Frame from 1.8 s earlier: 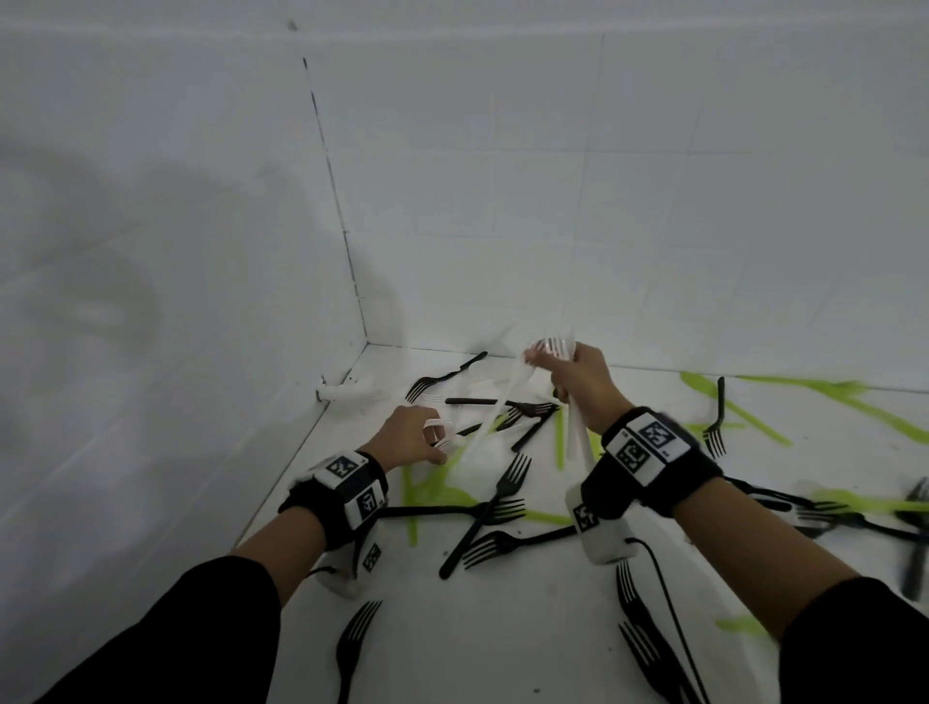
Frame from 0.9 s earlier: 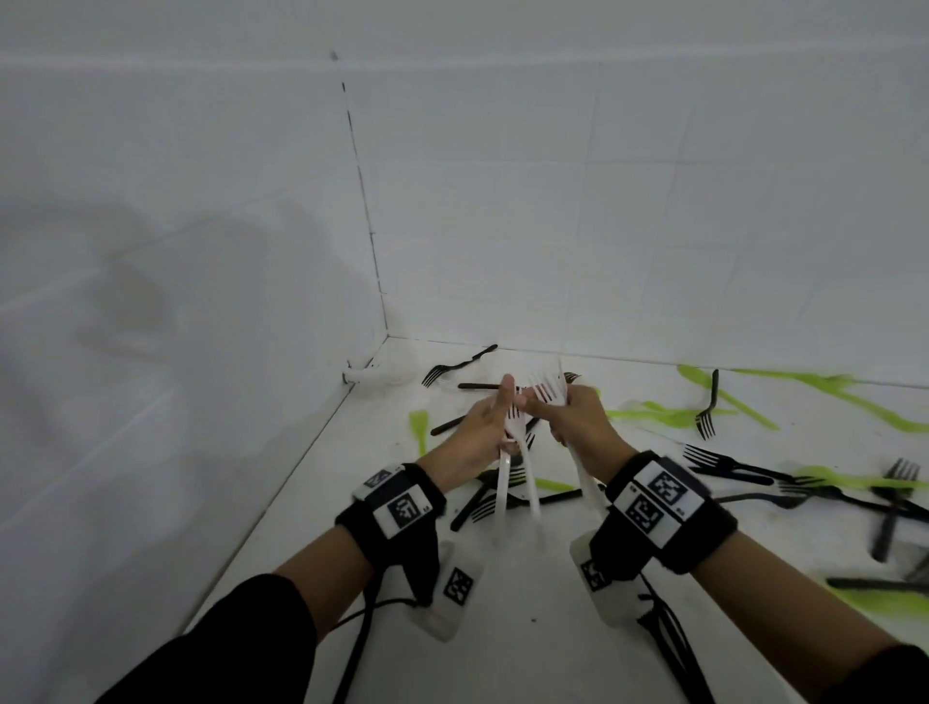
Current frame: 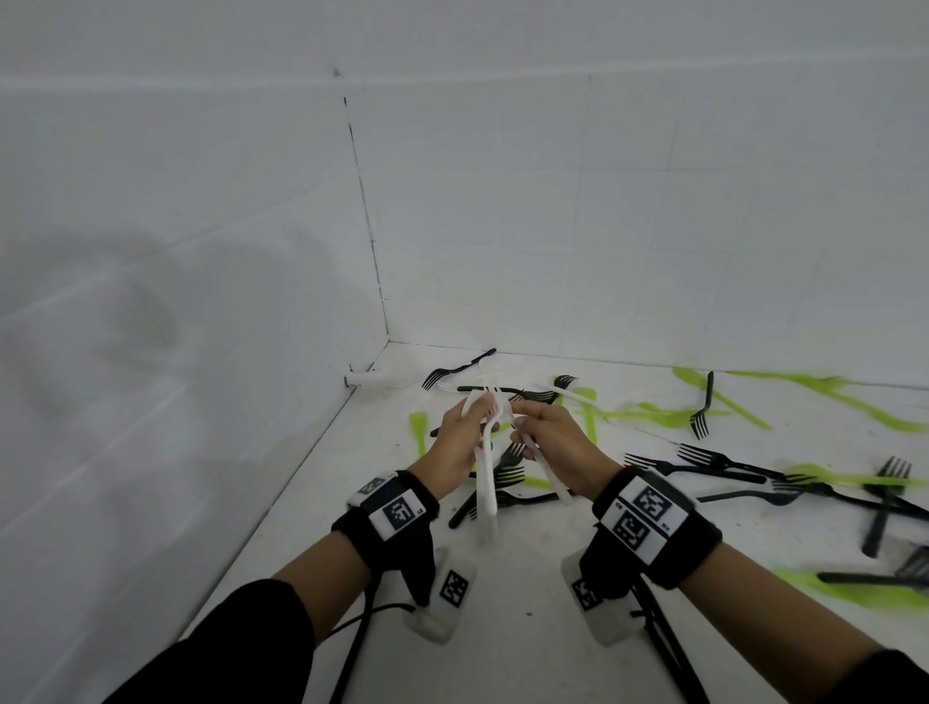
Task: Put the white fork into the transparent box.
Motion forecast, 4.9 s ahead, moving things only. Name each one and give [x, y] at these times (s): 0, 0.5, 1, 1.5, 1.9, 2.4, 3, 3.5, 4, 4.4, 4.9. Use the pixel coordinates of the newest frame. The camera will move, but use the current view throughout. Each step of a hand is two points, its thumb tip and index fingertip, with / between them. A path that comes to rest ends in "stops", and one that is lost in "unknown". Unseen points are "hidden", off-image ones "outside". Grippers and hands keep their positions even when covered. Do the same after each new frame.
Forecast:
bunch of white plastic forks: [491, 453] [488, 459] [481, 463] [527, 463] [531, 488] [529, 454] [721, 488] outside hidden outside outside
left hand: [491, 391]/[499, 403] [473, 392]/[483, 399] [468, 391]/[473, 407] [515, 401]/[515, 406] [528, 391]/[520, 409] [517, 413]/[520, 412] [706, 476]/[711, 460] outside outside outside outside
right hand: [518, 421]/[497, 411] [517, 417]/[508, 407] [477, 439]/[480, 435] [526, 452]/[513, 462] [527, 483]/[519, 484] [530, 472]/[527, 465] [766, 528]/[751, 506] outside unknown

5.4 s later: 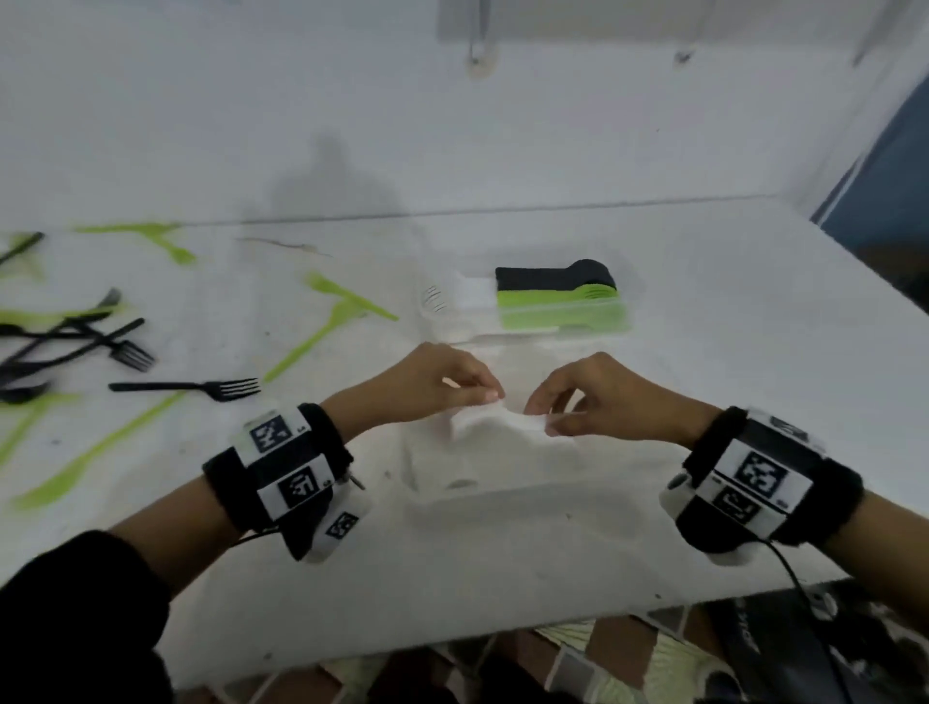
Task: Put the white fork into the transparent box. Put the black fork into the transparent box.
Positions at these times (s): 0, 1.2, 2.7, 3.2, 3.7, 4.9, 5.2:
bunch of white plastic forks: [511, 418] [518, 457] [492, 485] [499, 484] [512, 485] hidden hidden
left hand: [497, 394]/[504, 394] [481, 476]/[478, 430] [493, 466]/[490, 420] [489, 474]/[493, 409] [483, 473]/[507, 391] [480, 445]/[490, 413] [349, 406]/[362, 396]
right hand: [549, 427]/[529, 418] [553, 438]/[520, 431] [521, 484]/[493, 476] [530, 489]/[504, 483] [541, 412]/[516, 401] [502, 438]/[484, 385] [385, 417]/[367, 384]

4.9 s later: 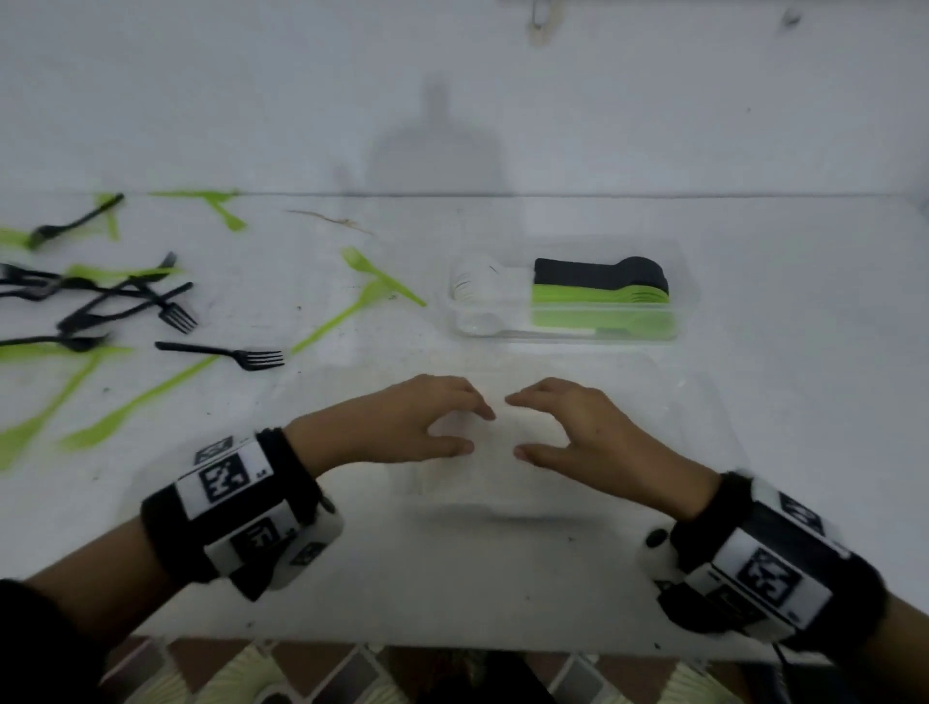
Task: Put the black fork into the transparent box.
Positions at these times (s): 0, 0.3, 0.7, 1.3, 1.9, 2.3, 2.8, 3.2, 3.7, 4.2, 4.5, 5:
left hand: [481, 449]/[500, 416] [345, 393]/[360, 384] outside/[0, 417] outside outside outside outside outside outside outside outside outside
right hand: [506, 445]/[497, 385] [381, 409]/[369, 372] [34, 433]/[27, 405] outside outside outside outside outside outside outside outside outside

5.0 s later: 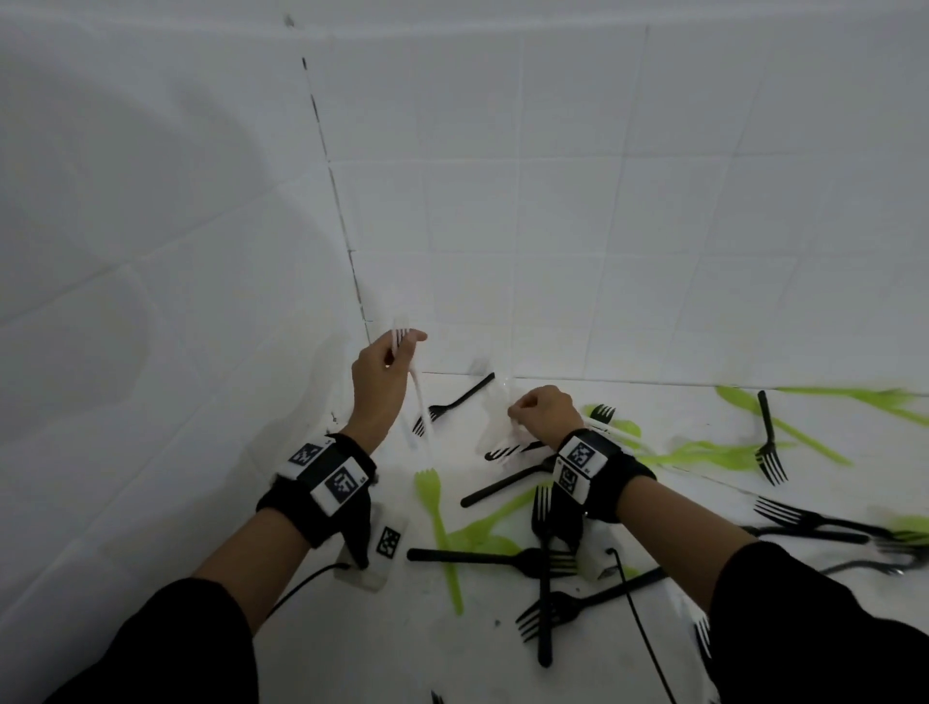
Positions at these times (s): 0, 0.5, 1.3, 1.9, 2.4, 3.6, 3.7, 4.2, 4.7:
small bunch of white plastic forks: [414, 380] [504, 435] [498, 384] [585, 438] [630, 497] [591, 556] [576, 548] [666, 519] outside
left hand: [408, 332]/[422, 340] [523, 465]/[502, 432] [492, 367]/[499, 366] [569, 412]/[574, 401] [616, 424]/[629, 448] [570, 442]/[584, 463] [556, 441]/[573, 455] [649, 477]/[665, 465] outside
right hand: [512, 408]/[514, 418] [618, 365]/[624, 357] [640, 410]/[633, 412] [628, 452]/[627, 439] [616, 494]/[629, 515] [580, 491]/[586, 483] [581, 491]/[571, 498] [697, 538]/[666, 543] outside

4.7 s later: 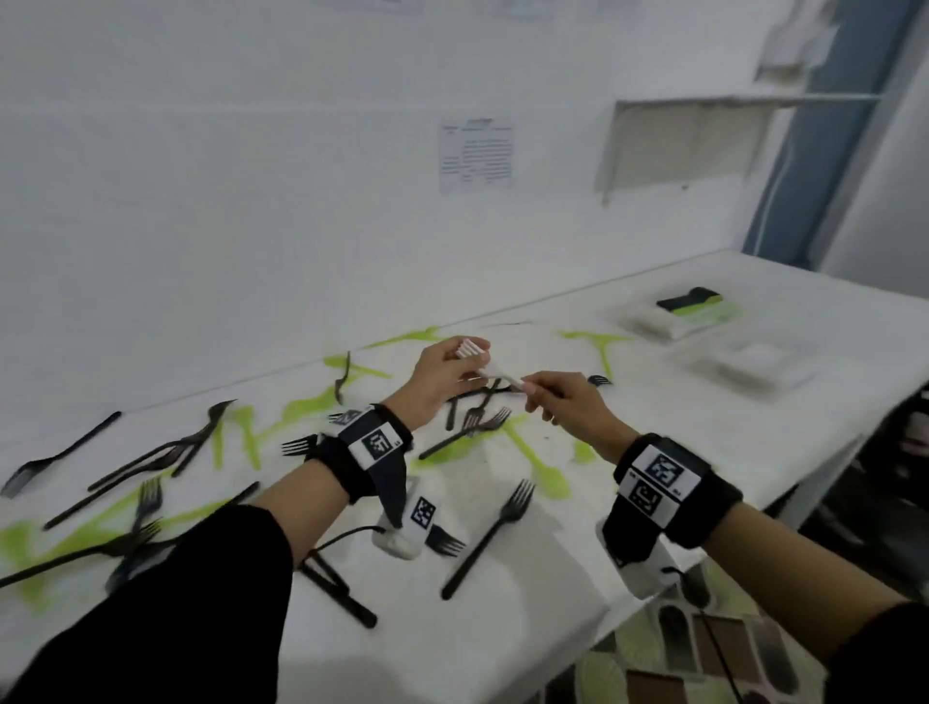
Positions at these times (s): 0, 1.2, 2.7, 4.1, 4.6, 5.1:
small bunch of white plastic forks: [501, 373] [841, 313] [823, 290] [807, 328] stops
left hand: [487, 357]/[489, 348] [814, 307]/[815, 301] [802, 325]/[788, 315] [791, 347]/[770, 340] [793, 355]/[772, 342] [797, 356]/[773, 343]
right hand: [524, 384]/[515, 393] [855, 326]/[842, 325] [807, 305]/[808, 283] [806, 320]/[792, 322] [807, 322]/[789, 324] [797, 327]/[783, 328]

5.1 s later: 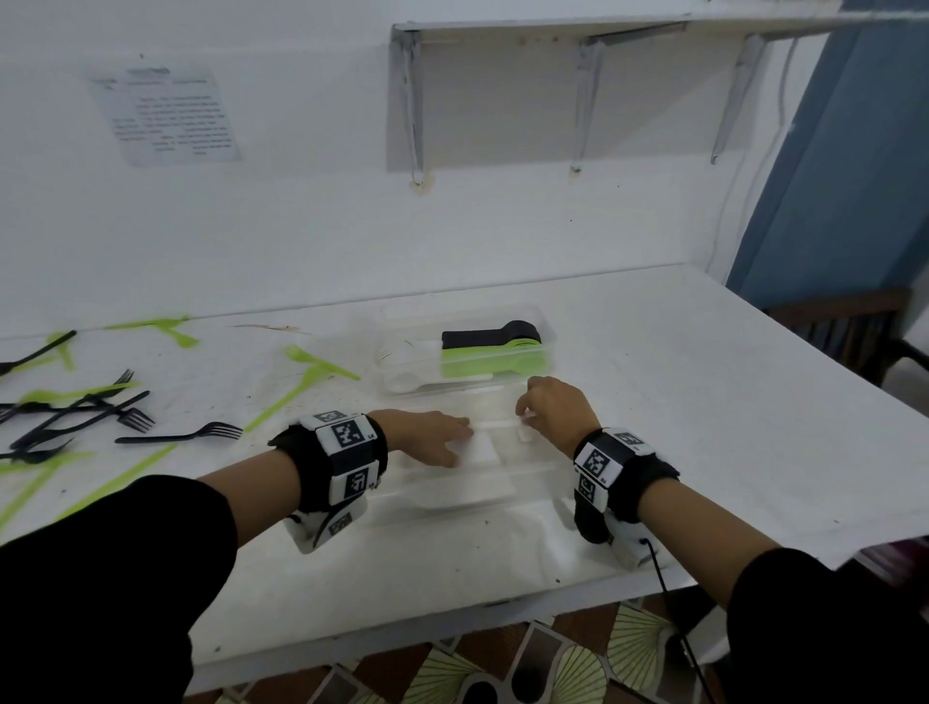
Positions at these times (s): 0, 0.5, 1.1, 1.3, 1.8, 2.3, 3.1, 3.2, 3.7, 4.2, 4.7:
small bunch of white plastic forks: [496, 424] [497, 424] [495, 421] [495, 420] [494, 422] [495, 423] [462, 432] [462, 432] hidden hidden hidden
black plastic fork: [180, 435] [180, 435] [180, 435] [180, 435] [180, 435] [180, 435] [180, 435] [180, 435] [180, 435] [180, 435] [220, 434]
left hand: [454, 459]/[471, 427] [454, 460]/[464, 430] [451, 423]/[469, 421] [453, 419]/[464, 419] [456, 415]/[461, 420] [459, 416]/[469, 418] [438, 413]/[446, 412] [417, 409]/[427, 404] [207, 456]/[226, 444] [36, 499]/[60, 486] [43, 465]/[66, 454]
right hand: [527, 410]/[518, 406] [539, 407]/[531, 406] [527, 409]/[518, 410] [529, 406]/[523, 409] [530, 410]/[525, 414] [531, 411]/[521, 412] [486, 400]/[473, 399] [463, 397]/[450, 396] [280, 427]/[259, 429] [145, 462]/[124, 464] [226, 447]/[212, 428]

